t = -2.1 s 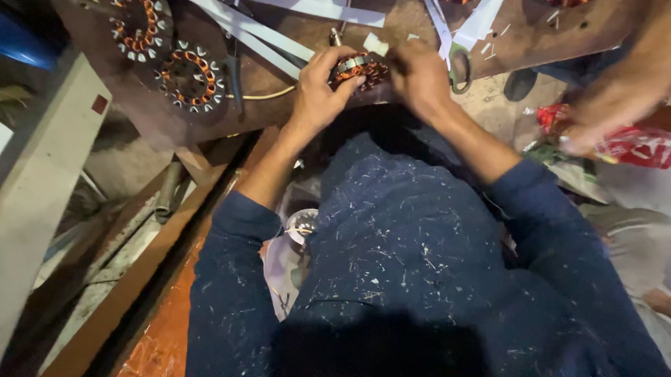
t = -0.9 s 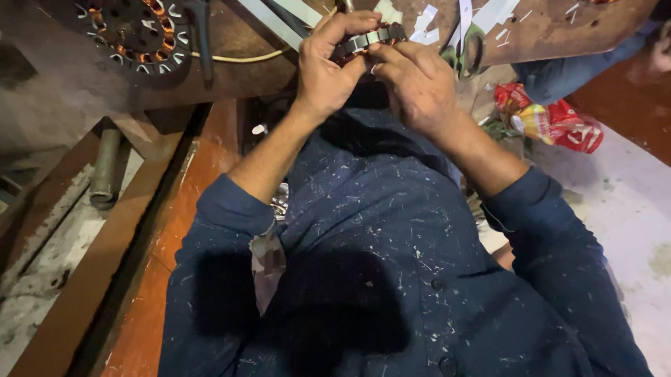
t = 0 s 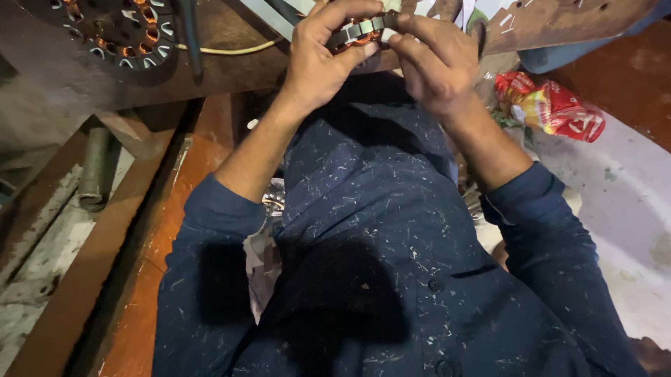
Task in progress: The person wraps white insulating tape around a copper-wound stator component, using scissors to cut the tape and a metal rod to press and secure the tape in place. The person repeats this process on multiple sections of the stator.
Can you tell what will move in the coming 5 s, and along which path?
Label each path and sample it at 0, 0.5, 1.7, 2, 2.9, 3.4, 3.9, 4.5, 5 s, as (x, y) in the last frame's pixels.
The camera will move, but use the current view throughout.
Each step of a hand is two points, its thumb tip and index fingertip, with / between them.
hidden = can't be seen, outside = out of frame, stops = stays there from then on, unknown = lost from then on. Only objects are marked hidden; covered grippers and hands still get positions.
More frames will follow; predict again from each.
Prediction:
copper-wound stator with shaft: (363, 30) (361, 31) (353, 30) (352, 26) (345, 28) (355, 26) (362, 30) (359, 35) (358, 34)
small white insulating tape piece: (387, 36) (375, 36) (370, 30) (366, 27) hidden hidden (398, 29) (379, 41) (378, 33)
left hand: (371, 47)/(375, 8) (372, 46)/(372, 10) (366, 37)/(358, 20) (366, 34)/(354, 22) (366, 29)/(355, 25) (359, 36)/(358, 23) (367, 46)/(365, 23) (365, 50)/(367, 32) (370, 41)/(361, 28)
right hand: (396, 43)/(396, 36) (395, 46)/(390, 39) (390, 39)/(376, 37) (390, 39)/(377, 34) (381, 35)/(370, 26) (368, 52)/(362, 44) (404, 31)/(404, 25) (390, 45)/(389, 42) (400, 41)/(390, 37)

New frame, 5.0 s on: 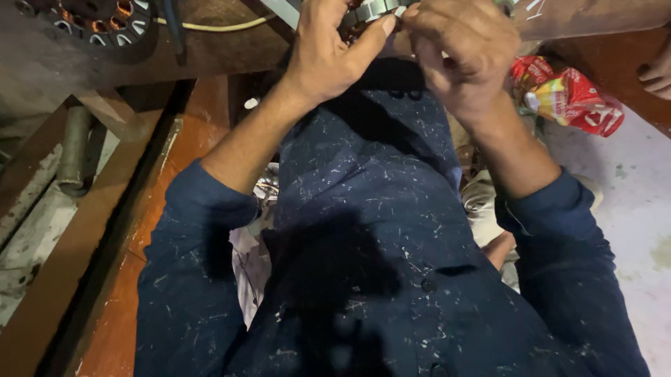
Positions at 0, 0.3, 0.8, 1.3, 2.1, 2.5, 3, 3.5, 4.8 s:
copper-wound stator with shaft: (375, 10) (367, 13) (354, 14) (366, 16) (387, 12) (400, 16) (406, 18) (407, 15) (428, 78)
green-handled scissors: (496, 1) (496, 1) (496, 1) (496, 1) (496, 1) (496, 1) (496, 1) (496, 1) (439, 55)
small white insulating tape piece: (399, 12) (396, 10) hidden hidden hidden hidden hidden hidden outside
left hand: (389, 19)/(379, 4) (389, 22)/(379, 9) (388, 18)/(379, 6) (391, 21)/(383, 13) (389, 21)/(383, 4) (390, 21)/outside (396, 18)/outside outside outside
right hand: (424, 23)/(413, 17) (424, 23)/(409, 18) (416, 25)/(399, 12) (429, 15)/(401, 6) (439, 24)/(409, 18) (424, 28)/(414, 9) (438, 21)/(417, 15) (407, 19)/(428, 17) (378, 112)/outside

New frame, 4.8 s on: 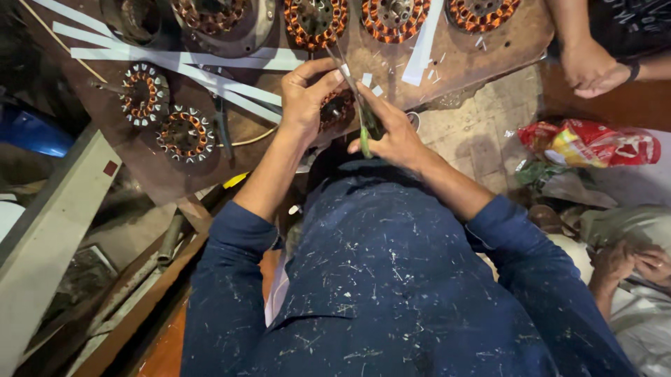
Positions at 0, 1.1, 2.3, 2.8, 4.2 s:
copper-wound stator with shaft: (335, 107) (335, 107) (335, 107) (335, 107) (320, 99)
green-handled scissors: (360, 105) (406, 84) stops
small white insulating tape piece: (345, 71) (352, 84) (349, 77) (345, 83) (332, 95)
left hand: (339, 74)/(338, 63) (348, 90)/(347, 82) (348, 85)/(325, 52) (348, 87)/(339, 67) (338, 102)/(330, 90)
right hand: (349, 153)/(360, 83) (360, 87)/(353, 81) (360, 84)/(356, 72) (363, 93)/(350, 77) (346, 98)/(340, 96)

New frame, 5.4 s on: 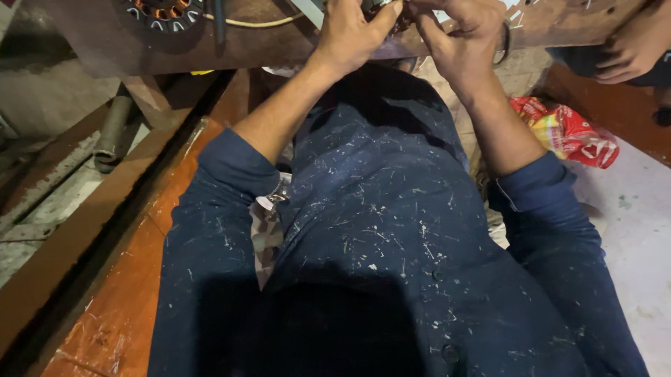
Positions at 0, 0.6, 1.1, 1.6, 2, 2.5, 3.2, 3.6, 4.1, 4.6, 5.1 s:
copper-wound stator with shaft: (386, 10) (387, 14) (387, 18) (398, 16) (397, 5) outside (450, 9) (441, 44) (442, 38) (444, 5) (454, 1)
left hand: (396, 3)/(391, 6) (398, 4)/(390, 11) (396, 6)/(391, 19) (401, 9)/outside (395, 5)/outside (390, 10)/outside (401, 30)/outside (408, 64)/(406, 33) (406, 60)/(402, 32) (389, 29)/outside (391, 13)/outside
right hand: (423, 5)/outside (420, 12)/(414, 13) unknown

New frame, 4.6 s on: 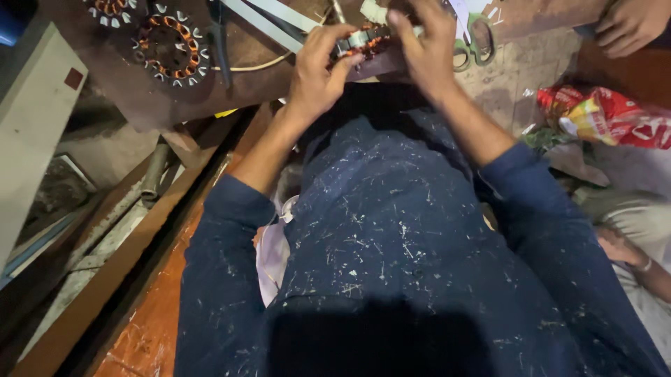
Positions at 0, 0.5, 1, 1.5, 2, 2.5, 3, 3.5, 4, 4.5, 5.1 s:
copper-wound stator with shaft: (363, 42) (358, 41) (392, 67) (392, 67) (392, 67) (392, 67) (392, 67) (392, 67) (392, 67) (392, 67) (370, 51)
green-handled scissors: (465, 27) (465, 27) (453, 13) (438, 54) (402, 45) (468, 14) stops
small white insulating tape piece: hidden outside outside outside (391, 1) (405, 17) (399, 14) (401, 13) (398, 21) (400, 7) (386, 21)
small pale yellowish card: (373, 12) (373, 12) hidden hidden hidden (422, 20) (408, 22) (406, 17) hidden hidden hidden
left hand: (355, 59)/(348, 33) (351, 46)/(340, 6) outside outside (384, 6)/outside (396, 24)/(401, 9) (393, 17)/(395, 7) (393, 21)/(395, 9) (389, 26)/(391, 8) (388, 22)/outside (364, 46)/(353, 18)
right hand: (387, 21)/(391, 0) outside (445, 43)/(461, 2) (426, 88)/(436, 40) (380, 105)/(407, 19) (431, 33)/(428, 12) (407, 21)/(402, 11) (404, 22)/(399, 15) (407, 24)/(399, 19) (410, 25)/(410, 10) (405, 61)/(397, 48)

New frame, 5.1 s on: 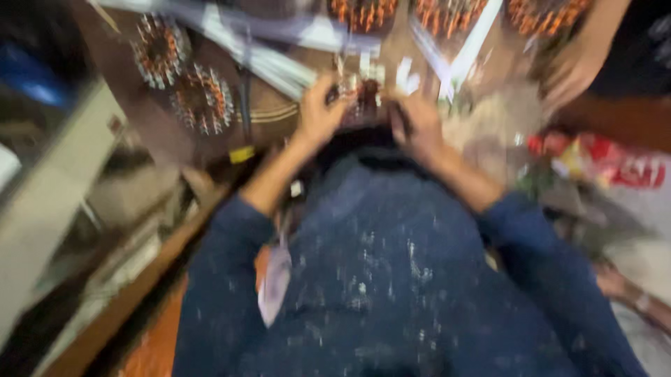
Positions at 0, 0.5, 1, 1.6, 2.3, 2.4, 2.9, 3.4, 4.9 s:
copper-wound stator with shaft: (358, 96) (328, 82) (325, 71) (328, 72) (314, 73) (315, 73) (316, 72) (315, 74) (445, 73)
small white insulating tape piece: (374, 77) (365, 85) (366, 80) (367, 73) (358, 74) (358, 73) (357, 71) hidden hidden
left hand: (355, 95)/(347, 74) (358, 89)/(356, 64) (351, 81)/(350, 65) (358, 85)/(354, 60) (354, 81)/(353, 64) (357, 80)/(353, 64) (361, 79)/(351, 67) (358, 78)/(354, 62) (385, 211)/(397, 176)
right hand: (390, 108)/(382, 97) (375, 89)/(372, 83) (367, 110)/(358, 94) (379, 79)/(374, 73) (375, 81)/(367, 77) (375, 81)/(368, 78) (374, 80)/(364, 75) (372, 82)/(363, 77) (402, 89)/(396, 78)

